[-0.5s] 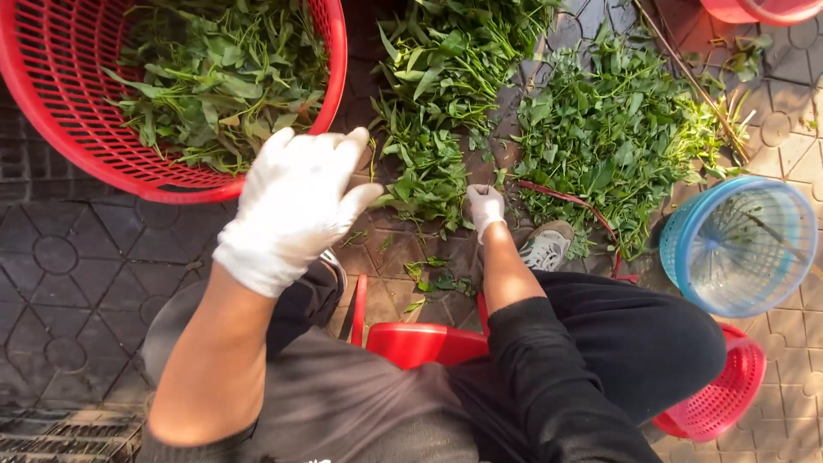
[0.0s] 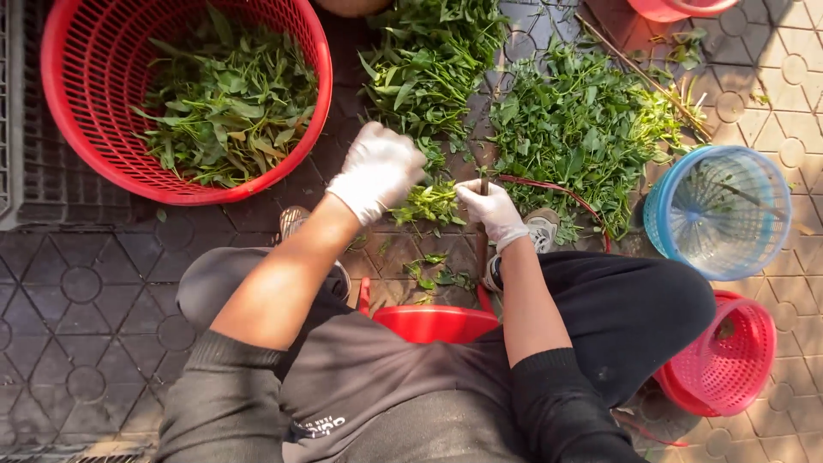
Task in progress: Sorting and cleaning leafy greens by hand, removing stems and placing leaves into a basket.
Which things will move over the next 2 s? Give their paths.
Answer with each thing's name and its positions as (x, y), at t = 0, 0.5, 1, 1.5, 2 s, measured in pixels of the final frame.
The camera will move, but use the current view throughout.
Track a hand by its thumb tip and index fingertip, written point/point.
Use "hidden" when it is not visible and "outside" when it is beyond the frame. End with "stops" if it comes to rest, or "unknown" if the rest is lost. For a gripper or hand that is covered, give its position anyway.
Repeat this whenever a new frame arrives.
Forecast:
knife with wooden handle: (482, 238) (464, 257) (456, 249) (445, 283) hidden
small bunch of leafy greens: (428, 203) (418, 181) (447, 211) hidden hidden
sprig of leafy greens: hidden hidden hidden (416, 213) (402, 197)
left hand: (419, 175)/(413, 167) (408, 190)/(401, 183) (421, 207)/(417, 205) (240, 125)/(198, 84) (357, 144)/(338, 133)
right hand: (456, 188)/(456, 186) (471, 175)/(446, 185) (483, 161)/(481, 169) (434, 223)/(436, 217) (436, 205)/(433, 203)

